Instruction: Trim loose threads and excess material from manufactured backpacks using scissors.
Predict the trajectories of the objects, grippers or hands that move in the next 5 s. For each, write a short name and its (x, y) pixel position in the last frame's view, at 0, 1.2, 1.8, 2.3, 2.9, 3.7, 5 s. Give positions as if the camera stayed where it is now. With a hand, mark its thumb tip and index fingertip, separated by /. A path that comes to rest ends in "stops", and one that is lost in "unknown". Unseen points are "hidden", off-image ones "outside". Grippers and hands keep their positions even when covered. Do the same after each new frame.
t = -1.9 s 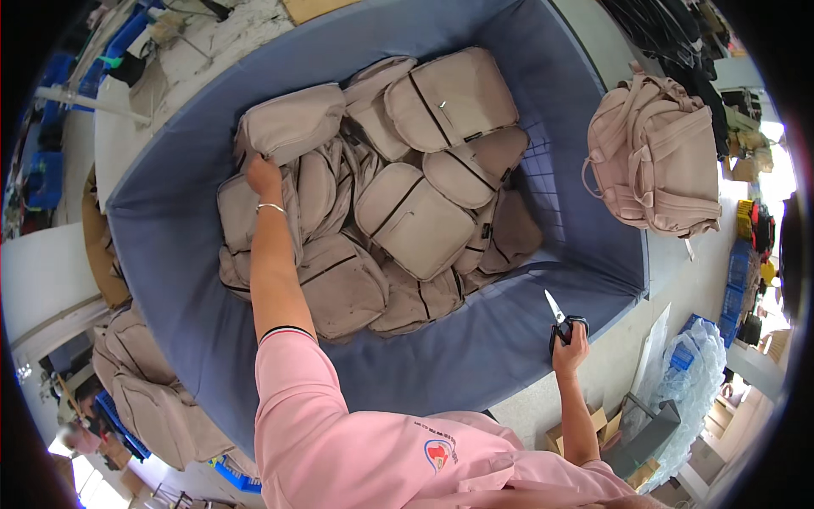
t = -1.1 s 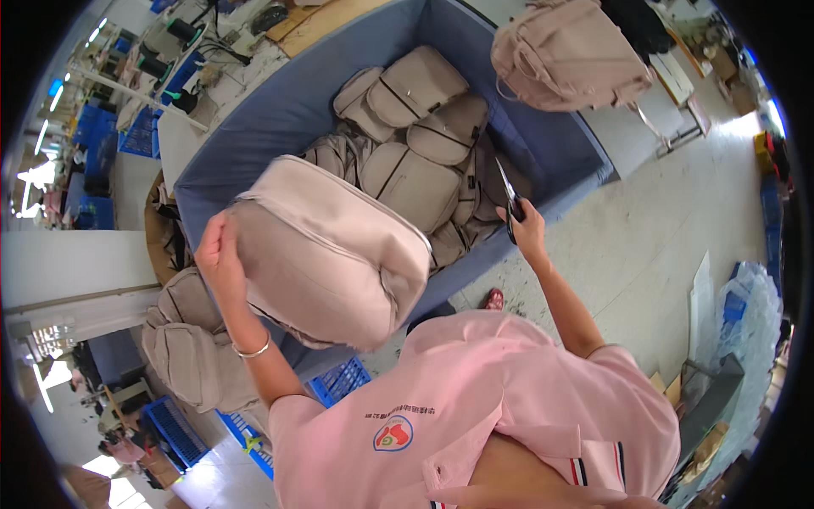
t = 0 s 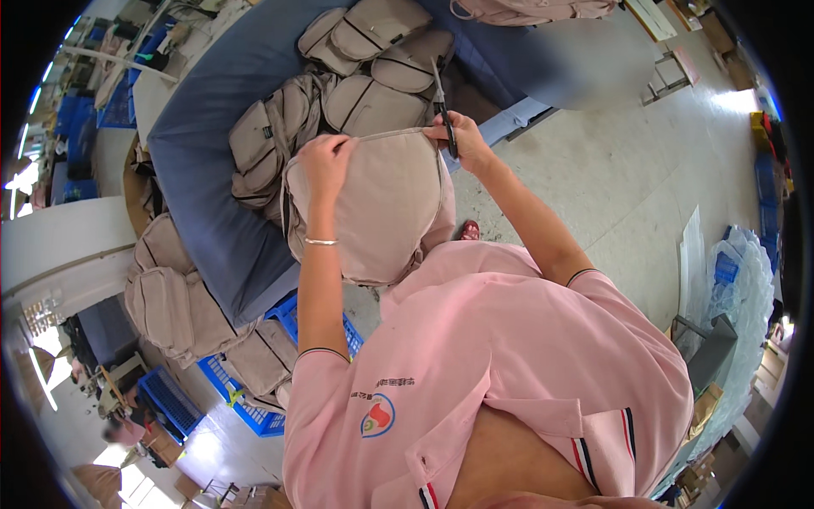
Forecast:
black-handled scissors: (443, 109) (456, 152) (464, 144) (455, 145) (416, 138) (392, 140) (469, 116)
beige backpack with black zippers: (369, 206) (362, 205) (363, 207) (358, 208) (366, 208) (369, 207) (306, 188)
left hand: (360, 143)/(353, 142) (420, 143)/(411, 134) (424, 148)/(403, 124) (425, 150)/(390, 120) (332, 158)/(331, 154) (334, 156)/(334, 152) (194, 212)/(192, 203)
right hand: (424, 131)/(435, 125) (449, 172)/(473, 154) (463, 167)/(482, 149) (460, 165)/(476, 145) (420, 158)/(440, 137) (401, 162)/(421, 133) (449, 137)/(453, 138)

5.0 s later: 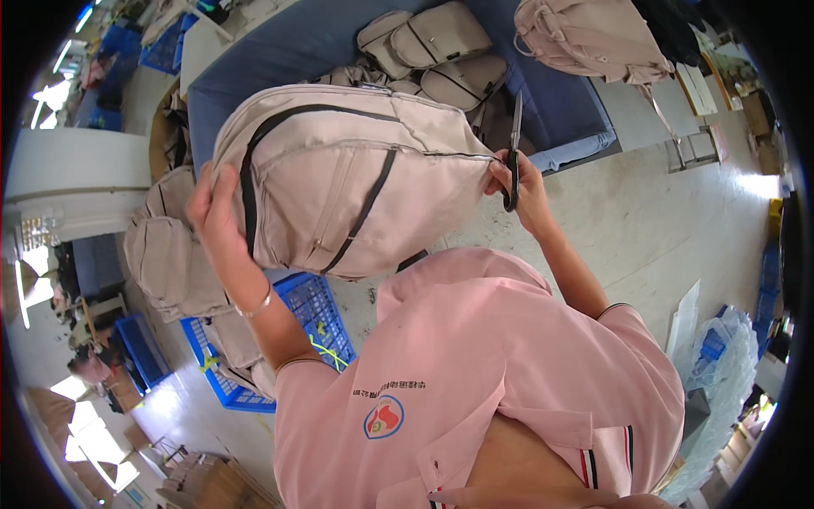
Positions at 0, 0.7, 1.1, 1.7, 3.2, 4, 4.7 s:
black-handled scissors: (514, 150) (531, 200) (517, 202) (504, 198) (528, 225) (552, 195) (462, 209)
beige backpack with black zippers: (350, 178) (439, 202) (436, 201) (433, 200) (433, 208) (382, 233) (384, 225)
left hand: (234, 171)/(232, 162) (497, 283)/(508, 260) (495, 165)/(476, 148) (486, 182)/(478, 170) (396, 281)/(397, 277) (290, 209)/(293, 195) (376, 139)/(378, 136)
right hand: (491, 166)/(493, 167) (517, 213)/(517, 213) (505, 218)/(514, 218) (495, 211)/(515, 216) (512, 237)/(514, 245) (536, 200)/(536, 208) (456, 223)/(478, 207)

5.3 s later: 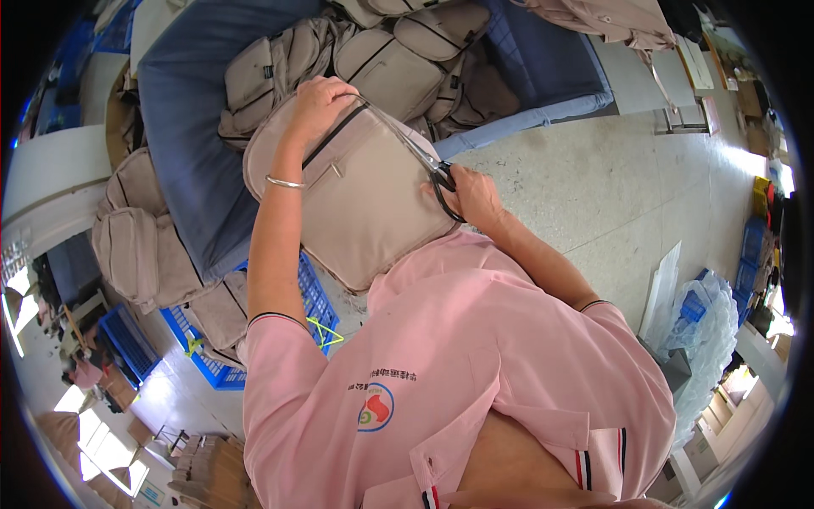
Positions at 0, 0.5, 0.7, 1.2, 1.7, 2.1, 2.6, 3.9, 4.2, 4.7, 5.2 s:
black-handled scissors: (436, 171) (488, 183) (503, 176) (506, 157) (476, 167) (476, 172) (477, 170) (465, 172) (474, 170) (462, 128) (434, 88)
beige backpack with black zippers: (356, 191) (349, 181) (279, 156) (389, 175) (391, 170) (397, 173) (391, 171) (392, 161) (386, 160) (368, 145) (357, 136)
left hand: (351, 98)/(353, 96) (258, 105)/(255, 102) (132, 158)/(129, 151) (433, 255)/(433, 249) (450, 255)/(450, 250) (418, 96)/(417, 95) (414, 112)/(415, 109) (417, 92)/(419, 91) (419, 91)/(416, 88) (389, 85)/(387, 77) (405, 92)/(403, 83)
right hand: (427, 187)/(456, 184) (476, 187)/(483, 204) (495, 178)/(494, 197) (492, 167)/(489, 181) (464, 184)/(479, 178) (474, 188)/(482, 181) (472, 187)/(482, 181) (462, 192)/(471, 182) (461, 185)/(475, 180) (443, 149)/(454, 146) (421, 106)/(440, 103)

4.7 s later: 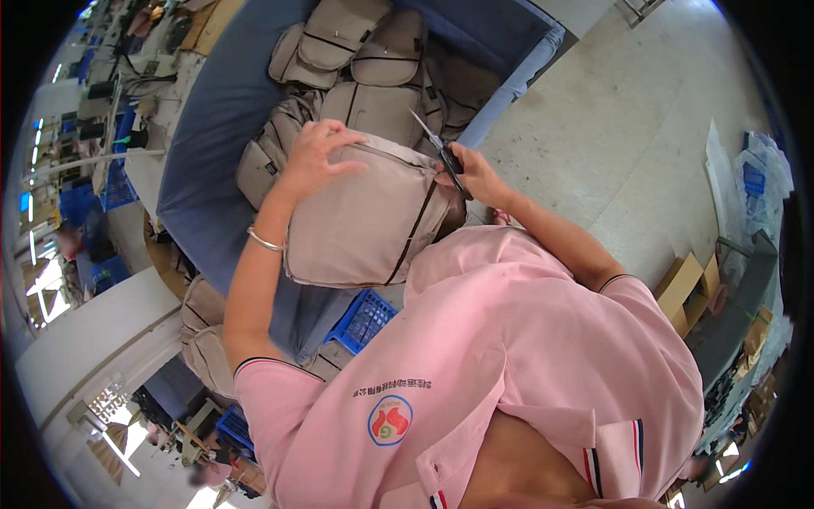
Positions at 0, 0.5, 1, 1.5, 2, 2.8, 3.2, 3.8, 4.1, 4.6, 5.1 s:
black-handled scissors: (441, 149) (397, 129) (438, 156) (426, 157) (427, 156) (437, 127) (446, 140) (463, 145) (450, 149) (446, 138) (437, 117)
beige backpack with black zippers: (369, 210) (359, 204) (363, 204) (363, 204) (363, 202) (363, 195) (379, 191) (384, 193) (386, 203) (383, 208) (386, 211)
left hand: (355, 155)/(350, 148) (376, 147)/(370, 140) (374, 145)/(369, 139) (373, 144)/(367, 131) (375, 144)/(365, 127) (420, 146)/(407, 116) (360, 115)/(356, 109) (386, 115)/(385, 113) (382, 119)/(379, 117) (382, 124)/(376, 120) (358, 265)/(346, 268)
right hand: (435, 177)/(444, 168) (395, 151)/(410, 138) (433, 178)/(460, 159) (422, 180)/(452, 163) (421, 180)/(452, 165) (427, 150)/(450, 151) (439, 165)/(455, 158) (455, 169)/(471, 164) (445, 174)/(473, 160) (436, 163)/(464, 153) (427, 141)/(438, 138)

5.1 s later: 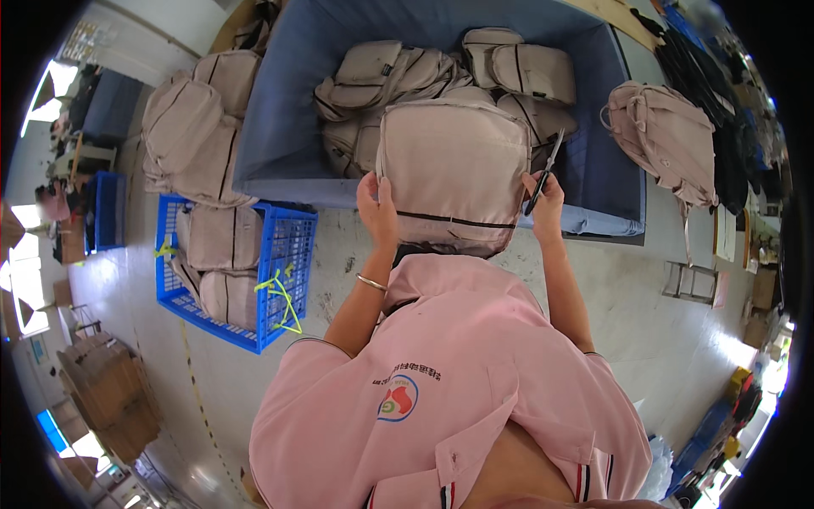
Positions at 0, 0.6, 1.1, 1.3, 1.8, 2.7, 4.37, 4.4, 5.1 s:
black-handled scissors: (546, 173) (552, 192) (444, 180) (429, 167) (438, 177) (572, 192) (498, 182) (503, 179) (483, 249)
beige backpack with black zippers: (452, 174) (451, 183) (209, 225) (152, 246) (180, 223) hidden hidden hidden hidden
beige backpack with black zippers: (534, 73) (534, 73) (534, 73) (534, 73) (534, 73) (534, 73) (405, 177) stops
left hand: (387, 178)/(374, 170) (382, 173)/(383, 172) (191, 259)/(190, 255) (133, 283)/(131, 282) (164, 238)/(162, 241) (502, 126)/(498, 127) (369, 100)/(380, 110) (369, 111)/(377, 118) (360, 182)/(359, 171)
right hand: (524, 176)/(530, 183) (529, 196)/(533, 202) (430, 193)/(435, 193) (415, 177)/(420, 178) (417, 182)/(425, 185) (570, 204)/(580, 201) (481, 188)/(489, 189) (482, 189)/(490, 191) (466, 253)/(484, 266)

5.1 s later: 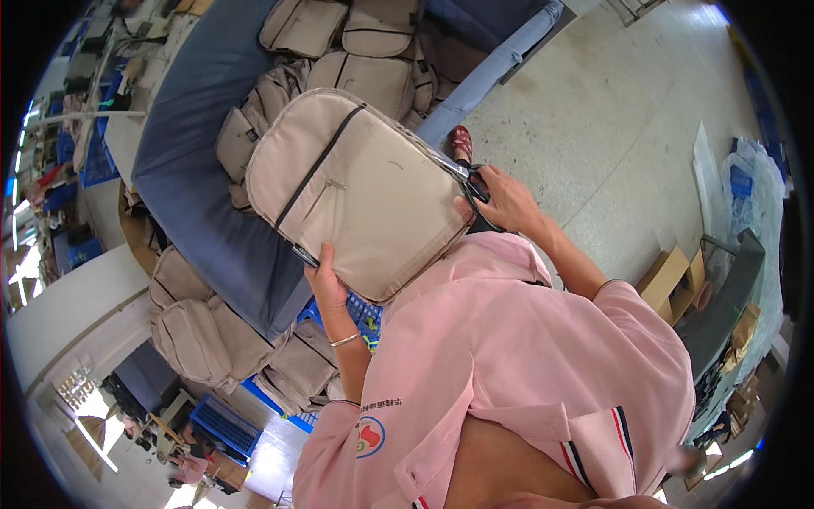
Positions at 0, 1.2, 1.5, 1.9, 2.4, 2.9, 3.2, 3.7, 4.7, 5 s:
black-handled scissors: (467, 177) (438, 163) (444, 157) (408, 127) (422, 142) (481, 106) (421, 133) (427, 151) (419, 159) (423, 143)
beige backpack with black zippers: (356, 193) (356, 197) (358, 196) (361, 192) (359, 192) (333, 193) (341, 189) (362, 201) (357, 207) (352, 201)
left hand: (329, 243)/(320, 233) (331, 248)/(322, 237) (329, 247)/(321, 236) (335, 250)/(327, 238) (326, 271)/(335, 263) (246, 251)/(243, 251) (310, 152)/(308, 151) (318, 133)/(312, 135) (281, 122)/(285, 120) (263, 182)/(281, 187)
right hand: (458, 199)/(484, 185) (431, 188)/(464, 176) (434, 179)/(465, 171) (403, 153)/(436, 141) (408, 162)/(438, 165) (456, 119)/(457, 119) (418, 158)/(425, 143) (428, 170)/(439, 153) (410, 177)/(436, 167) (413, 164)/(436, 160)

